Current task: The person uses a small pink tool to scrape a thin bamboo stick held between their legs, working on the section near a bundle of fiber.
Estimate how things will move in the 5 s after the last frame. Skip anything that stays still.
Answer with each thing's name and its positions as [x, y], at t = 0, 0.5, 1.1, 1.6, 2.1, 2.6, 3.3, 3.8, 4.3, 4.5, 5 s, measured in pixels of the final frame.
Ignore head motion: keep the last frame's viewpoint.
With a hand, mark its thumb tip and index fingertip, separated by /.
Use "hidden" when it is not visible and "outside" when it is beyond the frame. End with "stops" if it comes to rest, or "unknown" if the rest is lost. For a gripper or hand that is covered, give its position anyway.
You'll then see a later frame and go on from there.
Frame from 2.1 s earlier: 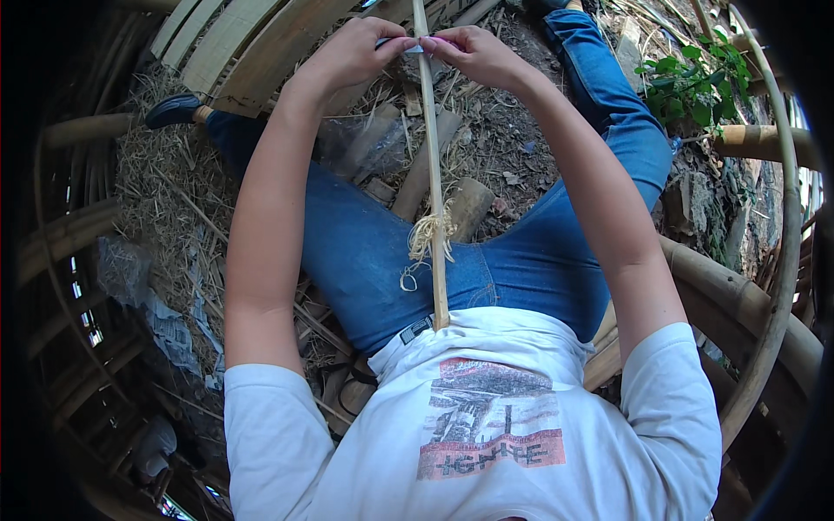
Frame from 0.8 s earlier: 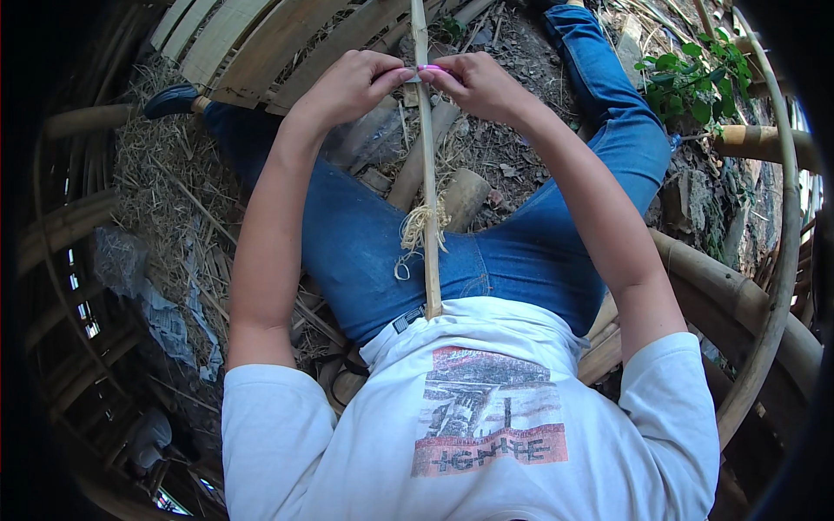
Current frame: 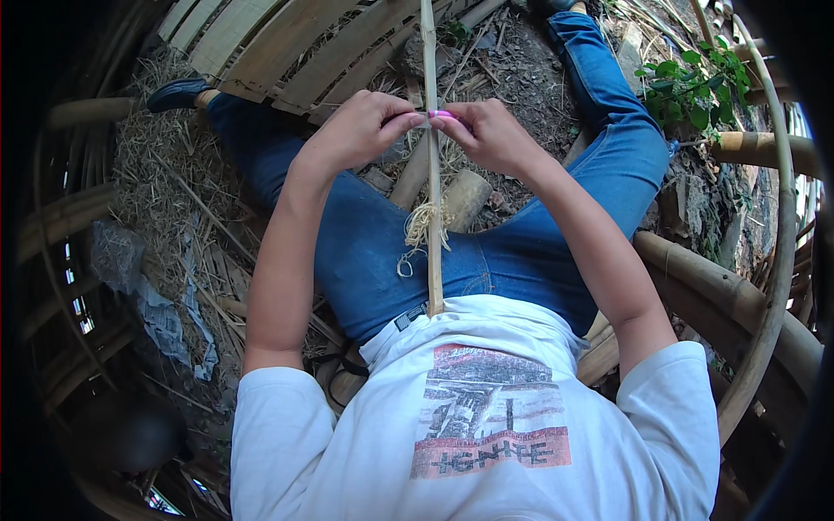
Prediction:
small pink-handled knife: [434, 116] [438, 169] [437, 141] [425, 42] [424, 46] [426, 60] [427, 88] [433, 114] [433, 156] [434, 182] [436, 149]
left hand: [419, 117]/[415, 116] [419, 171]/[407, 173] [424, 138]/[407, 140] [418, 42]/[417, 57] [419, 43]/[413, 62] [415, 59]/[398, 79] [420, 86]/[394, 103] [419, 117]/[402, 130] [419, 156]/[401, 170] [421, 186]/[408, 195] [422, 153]/[411, 160]
right hand: [434, 117]/[437, 120] [438, 173]/[444, 180] [439, 146]/[448, 150] [422, 45]/[428, 38] [421, 47]/[425, 43] [423, 61]/[423, 56] [424, 90]/[427, 88] [432, 117]/[433, 117] [432, 160]/[442, 165] [437, 185]/[442, 189] [440, 152]/[451, 154]

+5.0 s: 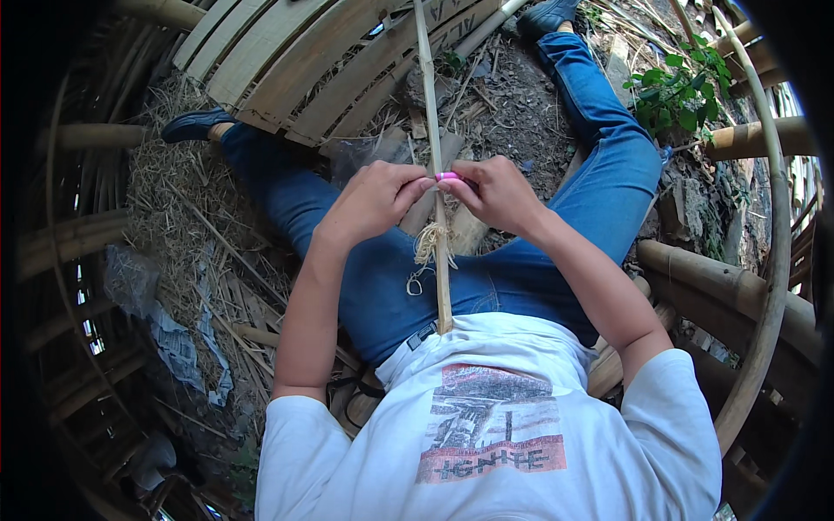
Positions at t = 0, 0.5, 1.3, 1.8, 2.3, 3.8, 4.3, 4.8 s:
small pink-handled knife: [442, 177] [426, 76] [424, 83] [430, 115] [438, 173] [435, 66] [440, 84] [441, 107]
left hand: [429, 181]/[419, 188] [413, 78]/[405, 90] [416, 83]/[401, 98] [419, 118]/[415, 123] [423, 178]/[423, 178] [425, 66]/[422, 71] [429, 82]/[427, 83] [432, 104]/[424, 109]
right hand: [445, 179]/[456, 181] [427, 75]/[430, 70] [425, 84]/[426, 79] [433, 116]/[435, 119] [439, 180]/[444, 180] [436, 70]/[442, 64] [440, 85]/[448, 85] [443, 109]/[449, 111]

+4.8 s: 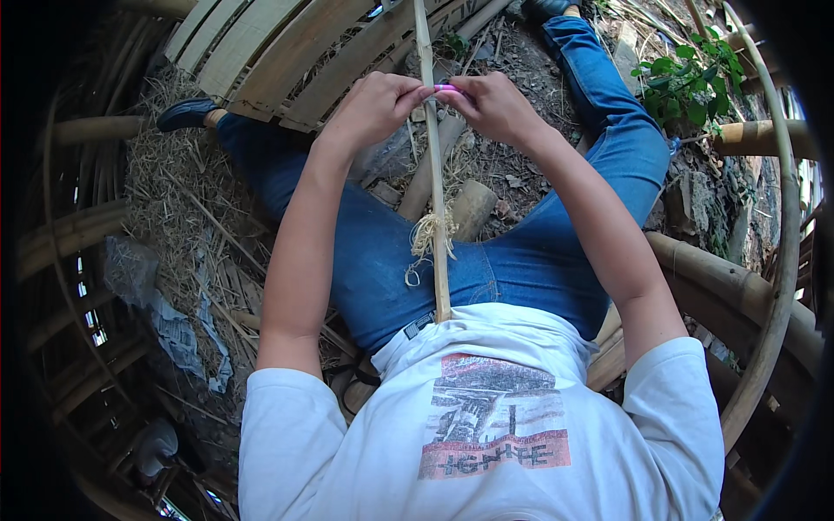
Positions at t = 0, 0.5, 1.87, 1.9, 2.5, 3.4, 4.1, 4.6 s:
small pink-handled knife: [439, 89] [439, 100] [443, 141] [442, 127] [428, 49] [433, 87] [436, 95] [440, 103]
left hand: [430, 86]/[422, 91] [428, 99]/[409, 110] [428, 150]/[418, 153] [428, 132]/[419, 136] [416, 51]/[418, 60] [421, 88]/[410, 103] [426, 97]/[411, 116] [430, 105]/[421, 128]
right hand: [442, 91]/[448, 93] [440, 106]/[445, 105] [445, 154]/[464, 156] [444, 135]/[460, 137] [430, 49]/[442, 56] [431, 92]/[436, 88] [433, 99]/[441, 97] [437, 107]/[442, 108]

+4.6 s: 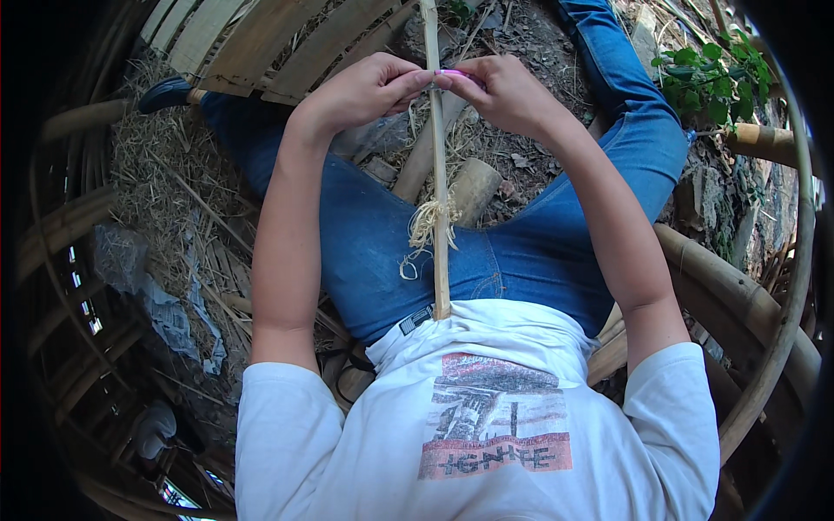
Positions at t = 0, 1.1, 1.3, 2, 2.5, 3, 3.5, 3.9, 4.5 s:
small pink-handled knife: [443, 74] [452, 135] [450, 164] [449, 178] [438, 22] [437, 16] [435, 44] [442, 58] [446, 73]
left hand: [433, 76]/[422, 100] [437, 135]/[419, 145] [433, 165]/[424, 169] [430, 175]/[415, 169] [421, 18]/[424, 34] [420, 18]/[423, 31] [424, 43]/[424, 55] [426, 54]/[419, 56] [431, 67]/[413, 73]
right hand: [440, 78]/[446, 79] [451, 142]/[467, 145] [450, 169]/[467, 170] [449, 184]/[465, 186] [432, 22]/[439, 21] [435, 14]/[441, 22] [436, 44]/[436, 41] [439, 60]/[441, 61] [444, 72]/[445, 77]

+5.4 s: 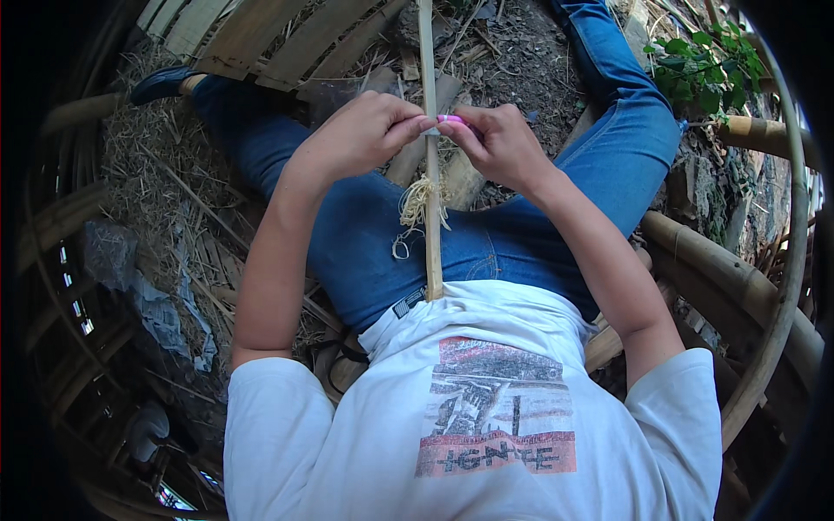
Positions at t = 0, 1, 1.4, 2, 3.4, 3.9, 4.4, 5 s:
small pink-handled knife: [443, 121] [449, 162] [440, 28] [429, 13] [436, 87] [442, 169] [443, 55] [432, 4]
left hand: [425, 121]/[414, 126] [427, 161]/[422, 164] [426, 28]/[423, 32] [412, 8]/[398, 21] [420, 87]/[414, 96] [424, 169]/[422, 172] [428, 53]/[418, 62] [419, 1]/[416, 3]
right hand: [442, 126]/[451, 128] [447, 164]/[462, 169] [441, 28]/[446, 29] [425, 13]/[428, 10] [435, 88]/[439, 92] [440, 173]/[457, 177] [444, 57]/[461, 66] [429, 6]/outside

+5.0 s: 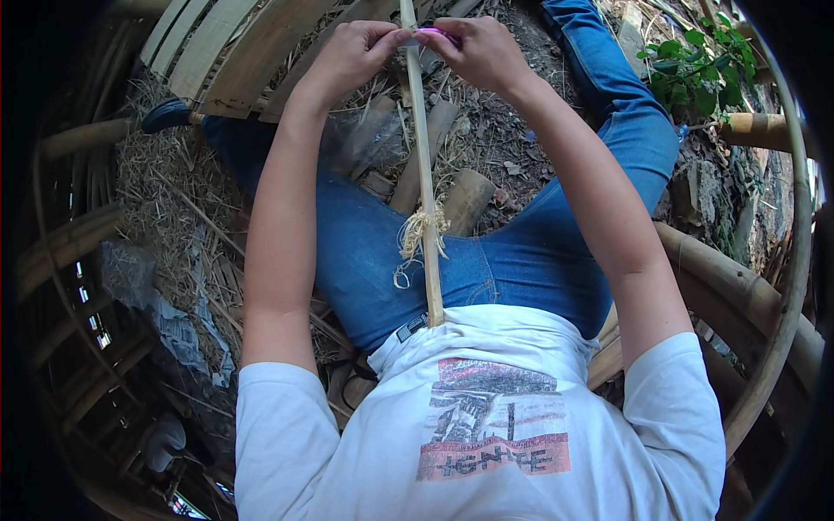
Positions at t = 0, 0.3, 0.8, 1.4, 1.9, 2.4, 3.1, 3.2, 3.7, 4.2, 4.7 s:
small pink-handled knife: [421, 33] [426, 42] [427, 73] [432, 170] [438, 186] [423, 67] [421, 54] [421, 59] [424, 72] [424, 87] [430, 127]
left hand: [407, 31]/[406, 31] [410, 42]/[407, 41] [413, 73]/[407, 75] [415, 171]/[406, 175] [420, 180]/[404, 180] [413, 68]/[402, 79] [405, 55]/[403, 58] [405, 58]/[403, 60] [408, 72]/[405, 74] [411, 89]/[408, 91] [415, 127]/[416, 128]
right hand: [418, 35]/[429, 26] [421, 45]/[428, 41] [425, 76]/[435, 77] [432, 177]/[455, 175] [442, 188]/[463, 192] [425, 71]/[435, 75] [420, 52]/[427, 54] [419, 58]/[428, 58] [420, 73]/[432, 78] [423, 88]/[435, 91] [429, 127]/[440, 131]

